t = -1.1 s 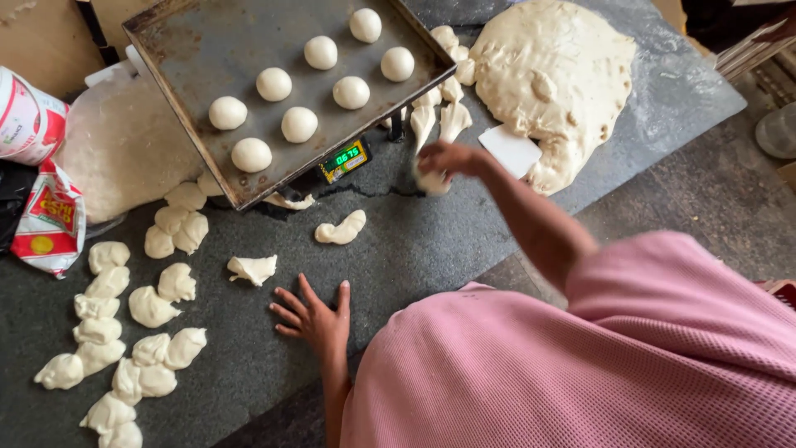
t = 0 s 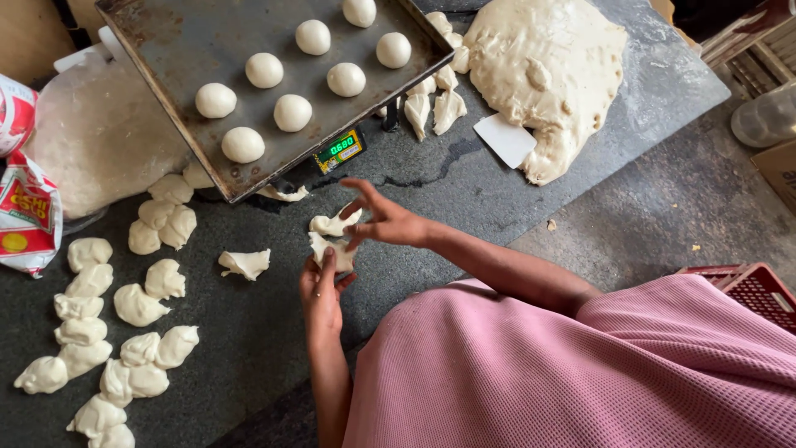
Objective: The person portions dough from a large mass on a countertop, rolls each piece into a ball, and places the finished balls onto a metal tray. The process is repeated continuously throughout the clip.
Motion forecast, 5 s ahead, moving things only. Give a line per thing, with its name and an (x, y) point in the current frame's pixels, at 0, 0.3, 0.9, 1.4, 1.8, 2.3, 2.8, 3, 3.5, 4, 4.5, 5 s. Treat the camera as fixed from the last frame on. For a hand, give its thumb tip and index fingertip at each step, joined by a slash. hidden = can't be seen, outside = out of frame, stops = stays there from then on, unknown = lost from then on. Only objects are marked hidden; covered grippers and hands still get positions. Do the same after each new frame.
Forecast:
small dough piece: (331, 253) (309, 294) (307, 312) (273, 358) (273, 355) (273, 353) (256, 353) (248, 358) (277, 327) hidden hidden hidden
small dough piece: (417, 112) (417, 112) (417, 112) (417, 112) (417, 112) (417, 112) (391, 85) (381, 83) (402, 133) hidden hidden hidden
left hand: (328, 252)/(333, 247) (324, 293)/(304, 289) (327, 306)/(302, 310) (275, 357)/(259, 355) (283, 305)/(276, 323) (270, 339)/(264, 357) (274, 334)/(221, 372) (262, 341)/(206, 380) (266, 321)/(245, 315) (226, 318)/(220, 320) (263, 307)/(261, 315) (269, 274)/(267, 281)
right hand: (352, 229)/(343, 183) (406, 170)/(408, 129) (432, 190)/(435, 163) (466, 170)/(468, 152) (453, 148)/(454, 131) (402, 98)/(400, 80) (379, 95)/(380, 79) (376, 94)/(377, 69) (391, 126)/(388, 121) (403, 191)/(411, 179) (411, 197)/(416, 192) (395, 198)/(396, 191)

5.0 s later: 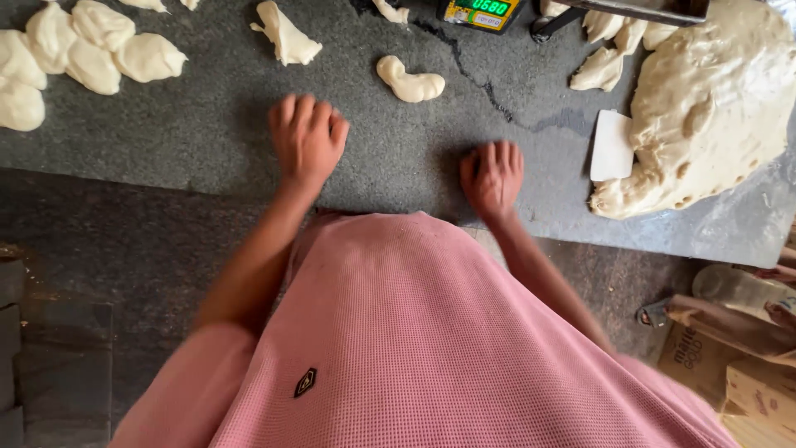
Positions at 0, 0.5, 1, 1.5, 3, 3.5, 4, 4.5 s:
small dough piece: hidden hidden (353, 123) (388, 130) (262, 115) hidden hidden hidden
small dough piece: hidden hidden (498, 169) (507, 167) (484, 186) hidden hidden hidden
left hand: (325, 108)/(317, 111) (342, 111)/(337, 119) (368, 111)/(356, 101) (400, 139)/(391, 110) (277, 102)/(260, 95) (331, 123)/(321, 131) (340, 120)/(332, 127) (360, 76)/(354, 81)
right hand: (484, 155)/(493, 152) (473, 158)/(479, 159) (492, 162)/(501, 152) (486, 157)/(493, 134) (477, 198)/(490, 160) (478, 166)/(503, 157) (486, 166)/(496, 167) (487, 129)/(494, 131)

